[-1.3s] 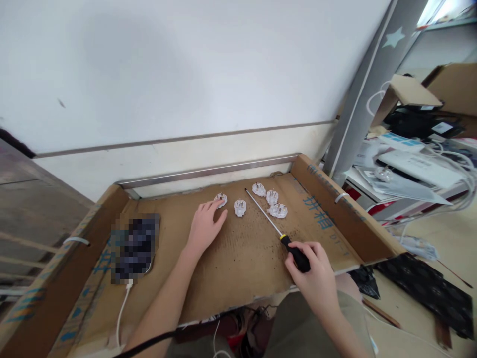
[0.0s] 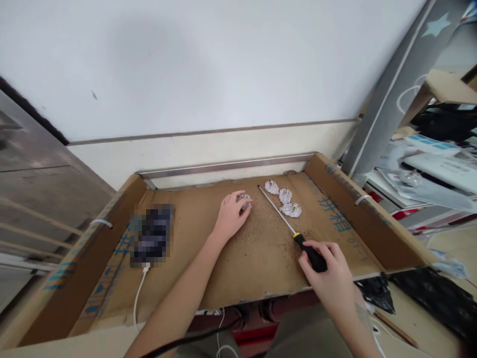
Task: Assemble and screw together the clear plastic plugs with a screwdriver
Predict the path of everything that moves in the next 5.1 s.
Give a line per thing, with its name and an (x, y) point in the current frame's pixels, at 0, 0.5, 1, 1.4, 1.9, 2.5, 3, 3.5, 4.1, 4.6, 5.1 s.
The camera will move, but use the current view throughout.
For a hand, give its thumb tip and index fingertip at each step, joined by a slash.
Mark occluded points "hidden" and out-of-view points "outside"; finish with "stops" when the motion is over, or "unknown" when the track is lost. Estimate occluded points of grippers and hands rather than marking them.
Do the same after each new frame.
black and yellow screwdriver: (298, 238) (296, 238) (295, 236) (295, 238) (296, 237) (295, 237) (325, 194) (315, 149) (290, 159) (281, 163) (284, 162)
clear plastic plug: (272, 187) (272, 187) (273, 184) (260, 218) (256, 225) (256, 225) (257, 224) (258, 224) (259, 221) (258, 218) (267, 199)
left hand: (249, 206)/(252, 203) (253, 195)/(256, 185) (276, 184)/(278, 179) (269, 211)/(271, 200) unknown
right hand: (305, 254)/(306, 244) (304, 254)/(305, 244) (305, 253)/(303, 244) (304, 254)/(303, 244) (304, 254)/(303, 244) (304, 256)/(302, 245) (351, 164)/(372, 150) outside/(372, 44) (304, 69)/(315, 99) (321, 50)/(298, 110) (320, 44)/(293, 104)

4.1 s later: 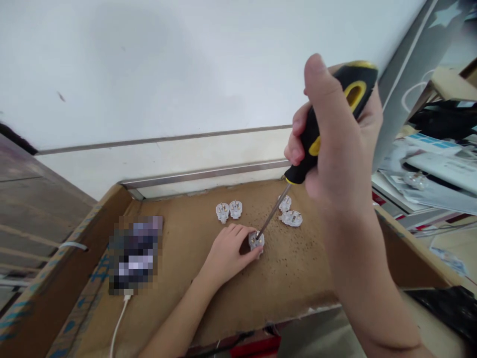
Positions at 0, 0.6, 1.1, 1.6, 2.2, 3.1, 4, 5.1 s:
black and yellow screwdriver: (293, 176) (283, 185) (288, 185) (298, 181) (283, 175) (273, 168) (262, 174) (286, 166)
left hand: (259, 248)/(256, 234) (259, 249)/(256, 235) (209, 255)/(206, 236) unknown

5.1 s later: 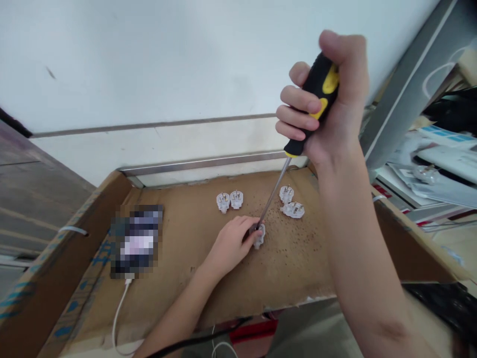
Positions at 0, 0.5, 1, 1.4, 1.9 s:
black and yellow screwdriver: (293, 149) (284, 164) (290, 158) (277, 154) (277, 158)
left hand: (260, 232)/(263, 225) (221, 234)/(218, 214) unknown
right hand: (329, 2)/(309, 84) outside/(276, 97) outside/(281, 89) (312, 20)/(264, 82) (271, 81)/(260, 76)

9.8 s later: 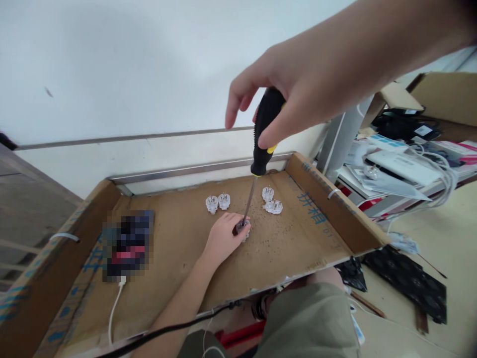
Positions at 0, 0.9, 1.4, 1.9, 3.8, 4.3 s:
right hand: (257, 141)/(235, 132) (241, 147)/(236, 124) (225, 128)/(231, 149) (265, 145)/(246, 131) unknown

